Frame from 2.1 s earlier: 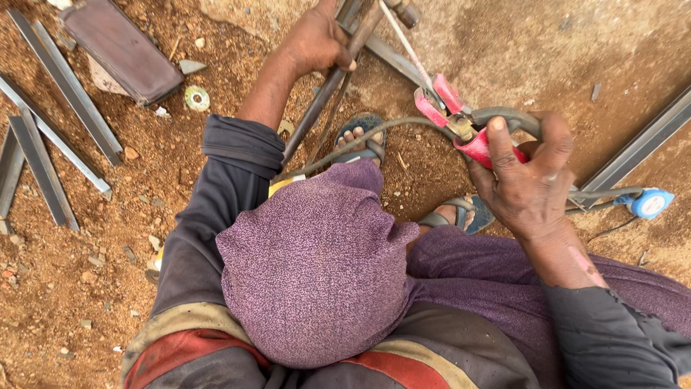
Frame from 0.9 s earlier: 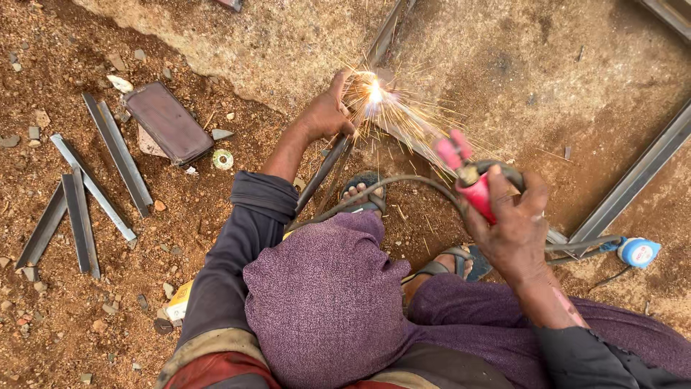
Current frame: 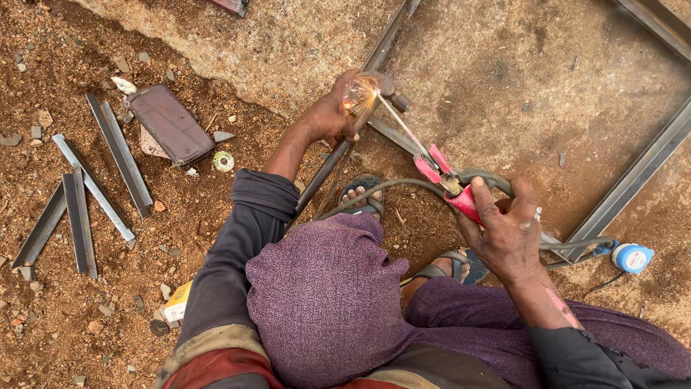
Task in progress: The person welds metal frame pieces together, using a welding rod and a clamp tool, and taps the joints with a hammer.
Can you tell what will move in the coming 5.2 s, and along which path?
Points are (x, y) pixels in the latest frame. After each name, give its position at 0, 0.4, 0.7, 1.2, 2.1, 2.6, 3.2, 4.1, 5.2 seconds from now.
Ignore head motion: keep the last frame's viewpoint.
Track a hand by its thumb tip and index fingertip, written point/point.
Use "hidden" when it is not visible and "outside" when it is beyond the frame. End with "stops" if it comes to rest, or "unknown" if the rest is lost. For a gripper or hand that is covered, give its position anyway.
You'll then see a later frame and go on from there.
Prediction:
metal-handled claw hammer: (341, 148) (342, 147) (343, 147) (342, 146) (341, 146) (342, 146) (342, 145) (349, 125) (295, 44)
red electrode holder with welding rod: (458, 194) (457, 194) (469, 189) (461, 191) (458, 192) (457, 195) (467, 191) (557, 169) (577, 168)
left hand: (351, 135)/(348, 65) (352, 136)/(350, 66) (353, 136)/(350, 66) (351, 135)/(350, 66) (352, 132)/(347, 65) (351, 135)/(351, 65) (352, 132)/(352, 61) (343, 142)/(336, 139) (307, 46)/(276, 30)
right hand: (460, 215)/(476, 180) (462, 218)/(473, 184) (466, 207)/(491, 173) (460, 212)/(479, 175) (459, 213)/(476, 180) (459, 215)/(473, 182) (463, 209)/(484, 178) (544, 195)/(588, 166) (548, 193)/(608, 172)

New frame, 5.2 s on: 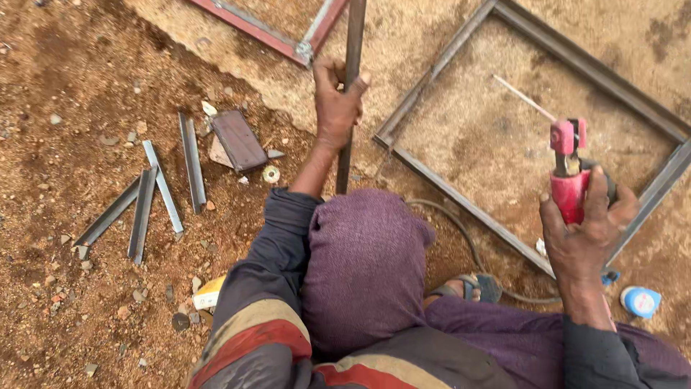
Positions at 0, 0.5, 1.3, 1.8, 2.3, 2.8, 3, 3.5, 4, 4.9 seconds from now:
metal-handled claw hammer: (352, 70) (377, 100) (382, 119) (373, 126) (372, 122) (375, 113) (376, 112) (373, 111) (369, 111) (367, 112)
red electrode holder with welding rod: (569, 182) (562, 170) (492, 166) (484, 163) (492, 160) (486, 161) (481, 159) stops
left hand: (361, 70)/(340, 62) (385, 112)/(383, 113) (381, 130)/(368, 136) (376, 132)/(360, 135) (375, 131)/(361, 136) (375, 118)/(360, 122) stops
right hand: (548, 206)/(594, 182) (545, 196)/(586, 164) (487, 187)/(511, 155) (478, 185)/(501, 145) (480, 184)/(511, 146) (478, 184)/(505, 145) (474, 184)/(498, 148) (473, 183)/(497, 147) stops

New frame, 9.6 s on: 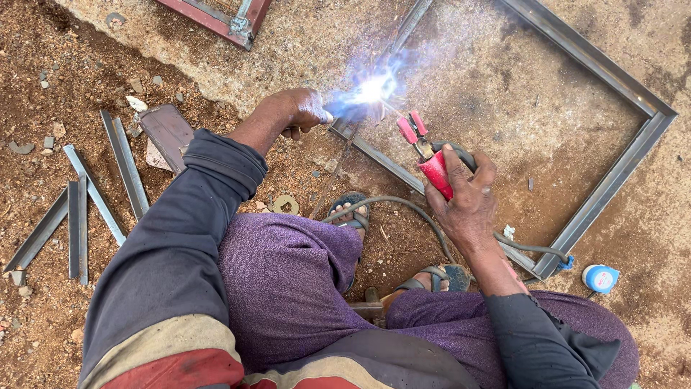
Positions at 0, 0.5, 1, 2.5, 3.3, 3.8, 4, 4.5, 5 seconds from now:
metal-handled claw hammer: (318, 112) (319, 112) (318, 113) (293, 99) (291, 104) (279, 113) (277, 103) (283, 109) (280, 111)
red electrode holder with welding rod: (431, 162) (428, 163) (426, 164) (477, 145) (428, 156) (425, 158) (424, 157) (423, 147) (423, 144)
left hand: (330, 118)/(313, 126) (329, 120)/(311, 129) (327, 120)/(309, 129) (322, 113)/(311, 108) (315, 109)/(306, 111) (318, 113)/(303, 114) (311, 105)/(305, 107) (313, 106)/(308, 105) (314, 110)/(306, 106)
right hand: (428, 187)/(446, 149) (425, 188)/(443, 149) (426, 190)/(440, 150) (465, 172)/(502, 134) (419, 179)/(449, 141) (416, 184)/(445, 145) (415, 183)/(444, 145) (414, 174)/(445, 135) (414, 172)/(442, 133)

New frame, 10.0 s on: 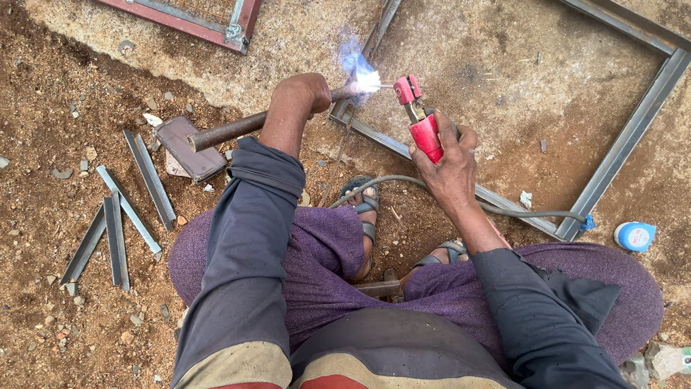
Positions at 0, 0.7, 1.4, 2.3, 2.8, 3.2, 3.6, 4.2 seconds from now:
metal-handled claw hammer: (282, 116) (282, 116) (263, 96) (283, 110) stops
red electrode holder with welding rod: (422, 126) (422, 126) (439, 110) (419, 124) stops
left hand: (310, 107)/(314, 111) (313, 106)/(314, 111) (320, 88)/(313, 89) (310, 107)/(305, 109) (311, 109)/(310, 109) (311, 111)/(309, 112) (308, 107)/(310, 108) (304, 110)/(310, 109)
right hand: (411, 152)/(439, 111) (412, 153)/(437, 111) (433, 134)/(463, 96) (416, 151)/(438, 106) stops

